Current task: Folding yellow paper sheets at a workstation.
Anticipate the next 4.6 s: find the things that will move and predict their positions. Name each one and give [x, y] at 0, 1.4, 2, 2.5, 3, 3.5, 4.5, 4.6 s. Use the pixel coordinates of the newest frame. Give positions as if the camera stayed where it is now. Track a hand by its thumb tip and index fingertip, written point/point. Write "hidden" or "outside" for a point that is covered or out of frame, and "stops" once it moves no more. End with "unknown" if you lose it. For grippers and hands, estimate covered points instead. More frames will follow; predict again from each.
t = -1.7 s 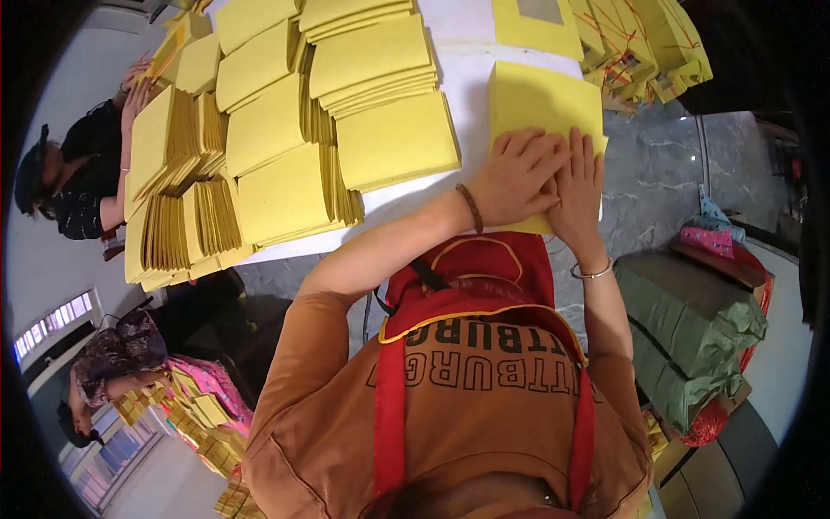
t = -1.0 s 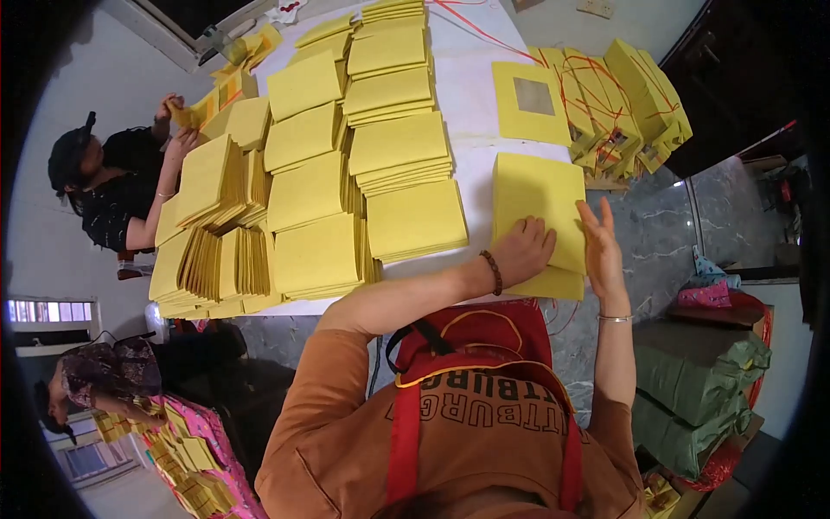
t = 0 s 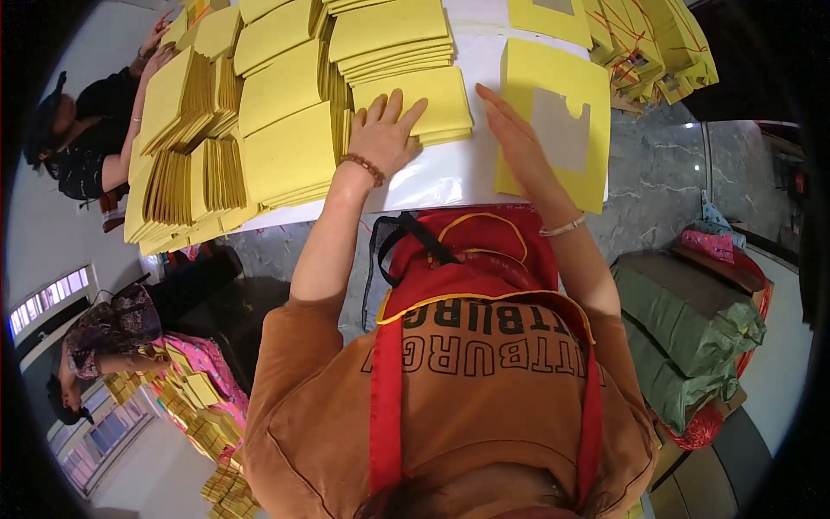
left hand: [417, 141]/[421, 101] [556, 143]/[569, 130] [563, 115]/[562, 115] [554, 114]/[558, 121] [550, 112]/[558, 117] [563, 109]/[567, 110] [560, 124]/[560, 109] [559, 123]/[559, 106]
right hand: [492, 109]/[477, 89] [600, 159]/[602, 146] [563, 163]/[581, 135] [565, 164]/[583, 137] [592, 129]/[579, 111] [542, 152]/[578, 110] [551, 158]/[578, 115] [550, 158]/[578, 115]

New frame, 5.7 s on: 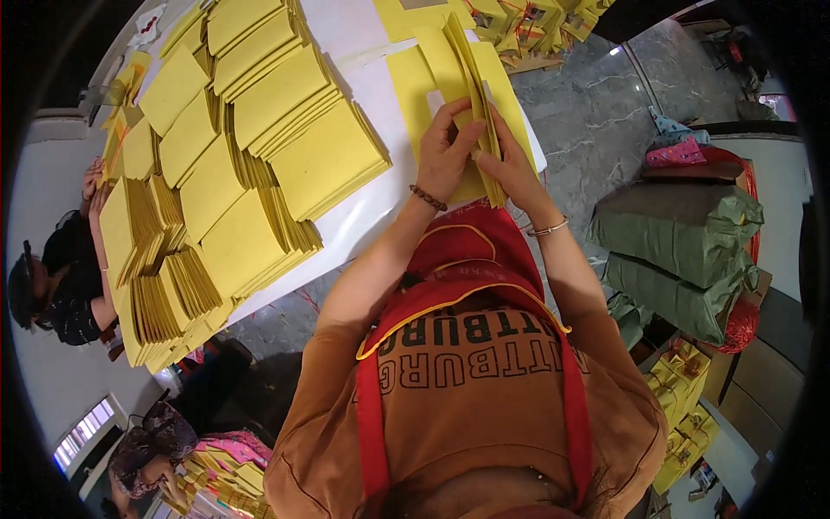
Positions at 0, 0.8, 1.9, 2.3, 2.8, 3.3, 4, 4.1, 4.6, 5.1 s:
left hand: [477, 123]/[471, 104] [471, 119]/[471, 119] [469, 116]/[471, 105] [462, 118]/[464, 95] [473, 124]/[462, 97] [453, 120]/[434, 91] [472, 122]/[457, 93] [473, 121]/[458, 92] [450, 122]/[441, 104] [471, 124]/[462, 102]
right hand: [472, 154]/[483, 103] [485, 148]/[480, 114] [493, 144]/[478, 123] [466, 160]/[478, 104] [463, 167]/[477, 105] [468, 159]/[479, 105] [463, 165]/[476, 107] [464, 166]/[477, 106] [477, 155]/[478, 109] [464, 167]/[477, 105]

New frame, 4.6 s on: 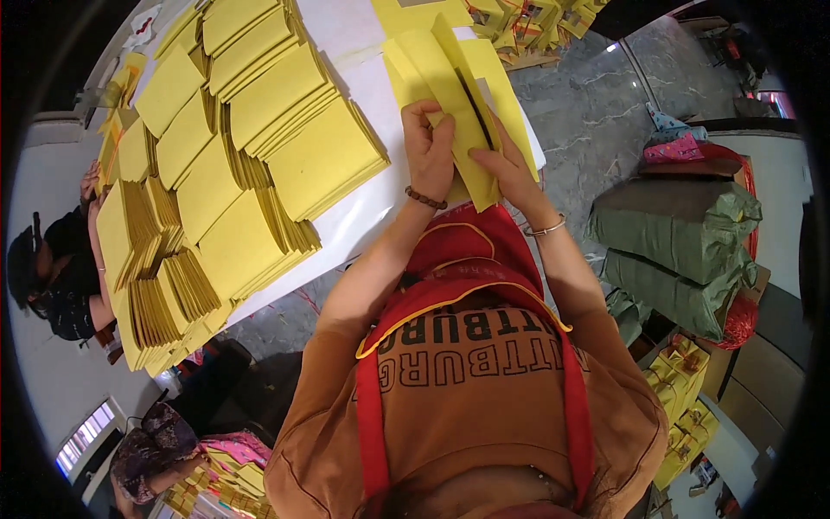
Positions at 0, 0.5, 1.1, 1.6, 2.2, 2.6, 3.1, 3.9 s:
left hand: [449, 120]/[439, 102] [470, 122]/[460, 100] [463, 120]/[459, 111] [451, 116]/[439, 90] [473, 125]/[459, 98] [462, 119]/[459, 107] [459, 117]/[455, 116] [460, 117]/[450, 92]
right hand: [476, 154]/[476, 107] [462, 165]/[475, 103] [464, 162]/[475, 105] [467, 158]/[476, 103] [459, 168]/[475, 104] [474, 156]/[479, 105] [480, 149]/[479, 104] [454, 172]/[474, 100]

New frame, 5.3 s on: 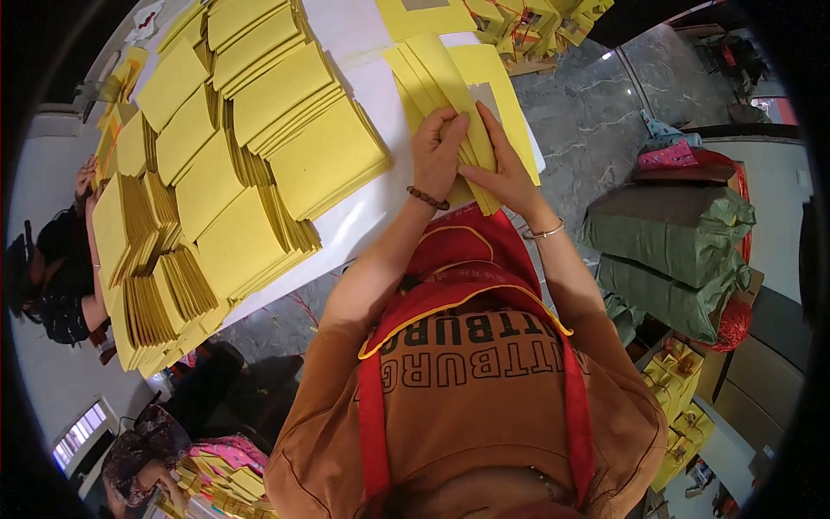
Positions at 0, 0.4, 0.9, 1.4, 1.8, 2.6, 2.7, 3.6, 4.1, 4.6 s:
yellow paper sheets with notched silver foil: [459, 117] [451, 117] [458, 123] [465, 124] [468, 123] [467, 123] [467, 123] [466, 123] [469, 118] [479, 106]
left hand: [462, 120]/[461, 115] [460, 115]/[428, 82] [478, 130]/[473, 103] [485, 121]/[472, 104] [478, 119]/[467, 115] [470, 120]/[458, 104] [470, 120]/[459, 106] [471, 121]/[464, 113] [460, 112]/[434, 84] [400, 95]/[369, 79]
right hand: [461, 167]/[478, 108] [463, 168]/[475, 107] [501, 153]/[522, 120] [508, 160]/[515, 124] [508, 159]/[516, 124] [506, 146]/[522, 118] [505, 147]/[521, 119] [505, 130]/[508, 101] [514, 106]/[491, 101] [529, 115]/[516, 94]

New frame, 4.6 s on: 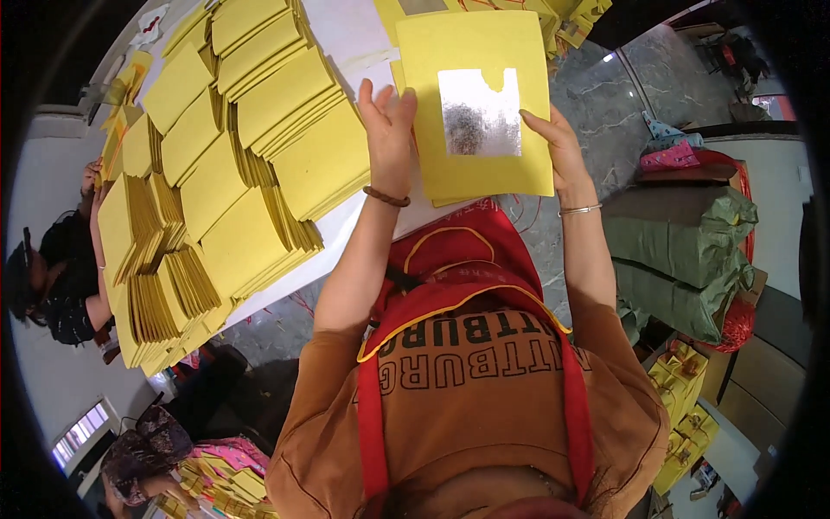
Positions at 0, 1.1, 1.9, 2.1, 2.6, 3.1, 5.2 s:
yellow paper sheets with notched silver foil: [476, 106] [476, 129] [479, 167] [477, 151] [464, 126] [462, 119] [463, 132]
left hand: [397, 97]/[368, 81] [436, 153]/[457, 144] [449, 191]/[452, 172] [436, 172]/[435, 163] [428, 147]/[422, 141] [424, 145]/[410, 117] [480, 145]/[471, 122]
right hand: [526, 114]/[513, 94] [525, 129]/[507, 117] [528, 177]/[521, 166] [518, 159]/[518, 156] [512, 141]/[513, 125] [509, 130]/[509, 117] [498, 89]/[504, 68]

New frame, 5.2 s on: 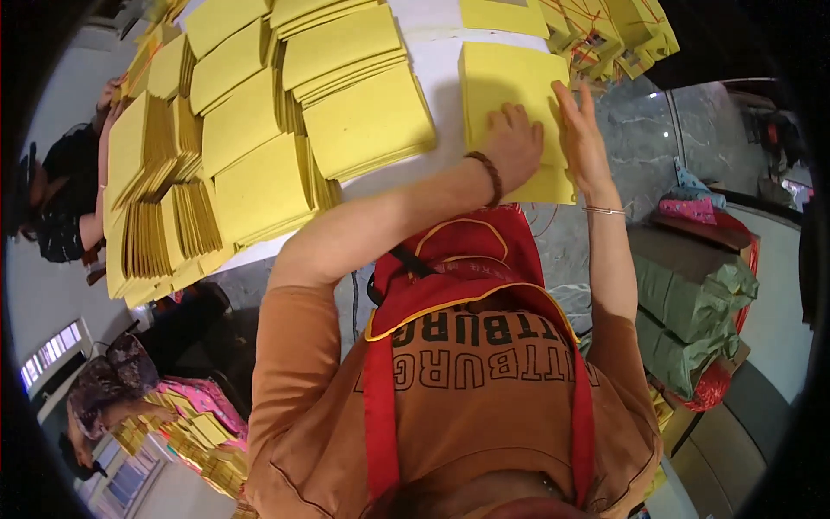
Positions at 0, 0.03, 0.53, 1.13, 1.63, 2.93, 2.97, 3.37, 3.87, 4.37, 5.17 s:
yellow paper sheets with notched silver foil: [519, 134] [519, 133] [374, 118] stops
yellow paper sheets with square silver foil: hidden hidden [521, 123] [521, 123] [521, 123] [521, 123] [521, 123] [521, 124] [539, 120] stops
left hand: [529, 150]/[527, 125] [529, 145]/[528, 124] [379, 148]/[392, 105] [402, 155]/[396, 115] [400, 155]/[397, 119] [506, 144]/[516, 119] [521, 143]/[532, 124] [517, 128]/[529, 120] [543, 124]/[535, 113] [541, 118]/[535, 112] [539, 110]/[534, 104]
right hand: [565, 103]/[572, 83] [571, 101]/[576, 81] [606, 120]/[591, 98] [532, 112]/[512, 97] [543, 122]/[529, 104] [586, 151]/[584, 136] [582, 152]/[580, 136] [568, 161]/[572, 143] [547, 169]/[558, 139] [530, 170]/[545, 137] [524, 137]/[534, 104]

